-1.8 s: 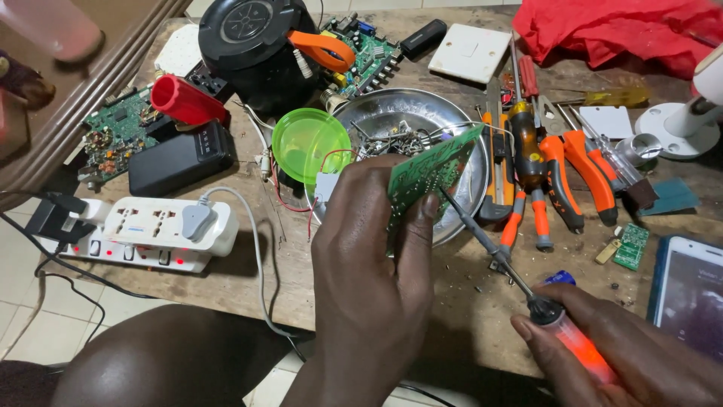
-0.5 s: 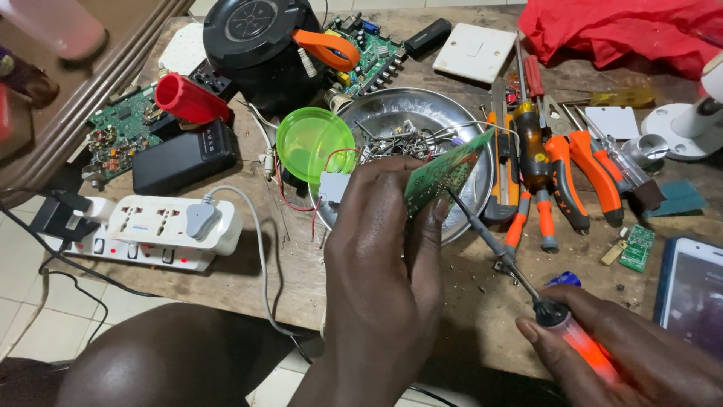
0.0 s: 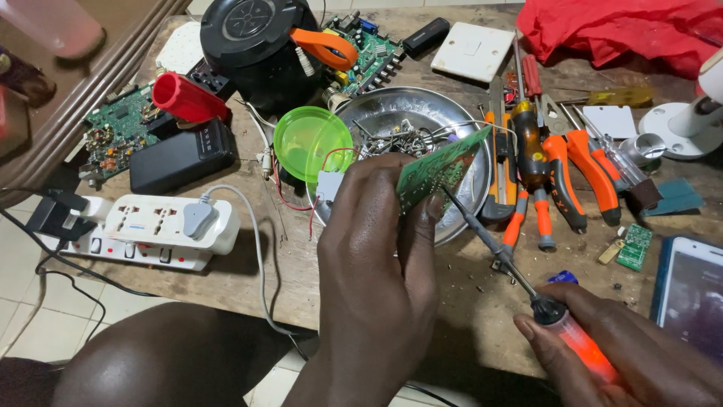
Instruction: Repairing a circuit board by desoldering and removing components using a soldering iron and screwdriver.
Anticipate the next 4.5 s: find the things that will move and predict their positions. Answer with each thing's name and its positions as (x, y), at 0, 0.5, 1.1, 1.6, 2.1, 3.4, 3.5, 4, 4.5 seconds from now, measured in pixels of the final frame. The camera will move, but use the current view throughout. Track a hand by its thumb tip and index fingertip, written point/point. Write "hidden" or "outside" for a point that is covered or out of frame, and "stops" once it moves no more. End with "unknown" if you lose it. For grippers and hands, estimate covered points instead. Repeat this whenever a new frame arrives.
green circuit board: (438, 173) (437, 174) (431, 181) (423, 183) (417, 184) (443, 170) (443, 169) (442, 170) (423, 181)
left hand: (429, 210)/(427, 175) (428, 208)/(426, 184) (425, 208)/(425, 182) (420, 201)/(426, 187) (420, 197)/(426, 177) (423, 212)/(425, 173) (420, 212)/(425, 173) (422, 212)/(426, 173) (417, 201)/(423, 187)
right hand: (549, 351)/(539, 293) (539, 342)/(540, 297) (534, 341)/(534, 300) (536, 336)/(536, 291) (534, 331)/(540, 286) (537, 342)/(532, 304) stops

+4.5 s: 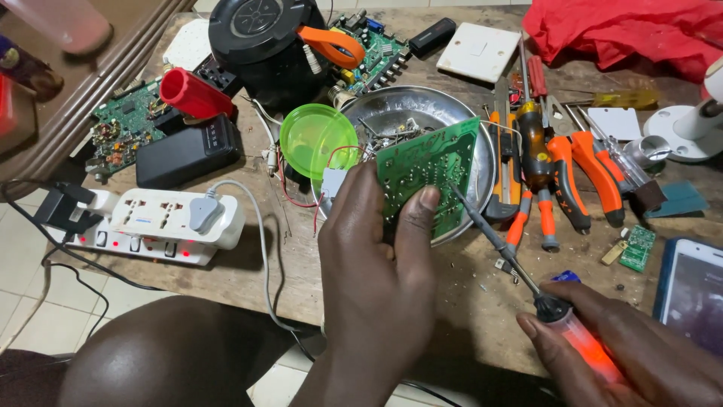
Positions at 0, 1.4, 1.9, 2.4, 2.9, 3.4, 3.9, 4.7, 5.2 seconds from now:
green circuit board: (428, 179) (419, 180) (430, 177) (438, 174) (423, 184) (419, 185) (419, 186) (430, 180) (444, 177)
left hand: (422, 199)/(428, 185) (423, 195)/(430, 176) (426, 203)/(431, 184) (430, 207)/(432, 185) (427, 198)/(432, 170) (422, 196)/(427, 167) (423, 197)/(432, 170) (429, 204)/(436, 179) (434, 205)/(439, 185)
right hand: (540, 340)/(533, 306) (533, 339)/(526, 297) (540, 341)/(535, 298) (540, 336)/(537, 301) (537, 338)/(530, 294) (540, 339)/(535, 297) (534, 326)/(540, 285) (534, 321)/(545, 278) (535, 330)/(540, 286)

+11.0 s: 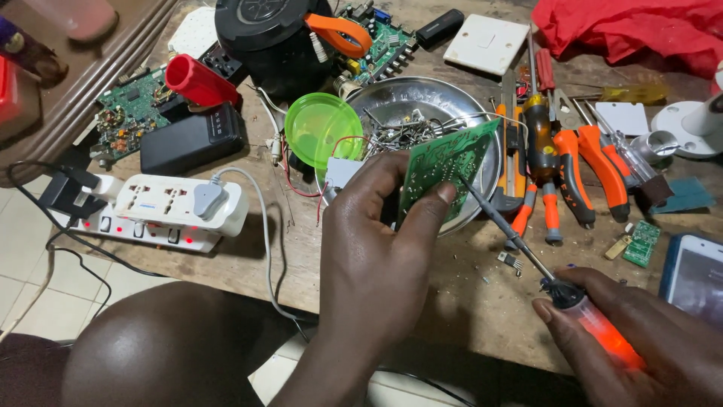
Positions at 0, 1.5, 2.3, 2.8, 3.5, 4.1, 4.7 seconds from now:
green circuit board: (447, 172) (451, 169) (435, 180) (429, 179) (448, 162) (457, 172) (446, 168)
left hand: (442, 200)/(451, 182) (438, 203)/(449, 175) (434, 191)/(443, 176) (430, 187)/(437, 166) (451, 201)/(451, 171) (450, 209)/(457, 183) (443, 196)/(452, 170)
right hand: (546, 317)/(557, 275) (548, 321)/(556, 277) (548, 319)/(565, 272) (544, 323)/(560, 274) (544, 319)/(560, 276) (541, 326)/(553, 282) (538, 334)/(549, 294)

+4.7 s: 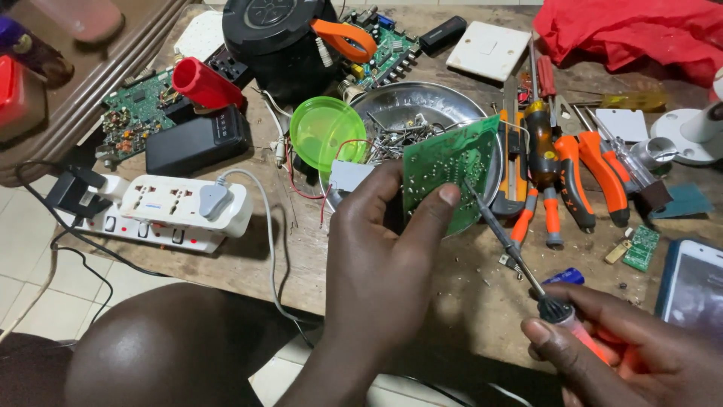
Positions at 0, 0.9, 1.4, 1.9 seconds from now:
green circuit board: (450, 174) (492, 221) (570, 302) (571, 314)
soldering iron with glowing red handle: (554, 309) (623, 292) (709, 276) (715, 276)
left hand: (447, 201)/(455, 176) (476, 222)/(488, 204) (562, 291)/(572, 279) (574, 288)/(582, 286)
right hand: (537, 337)/(547, 299) (589, 314)/(605, 271) (630, 306)/(664, 260) (652, 290)/(661, 266)

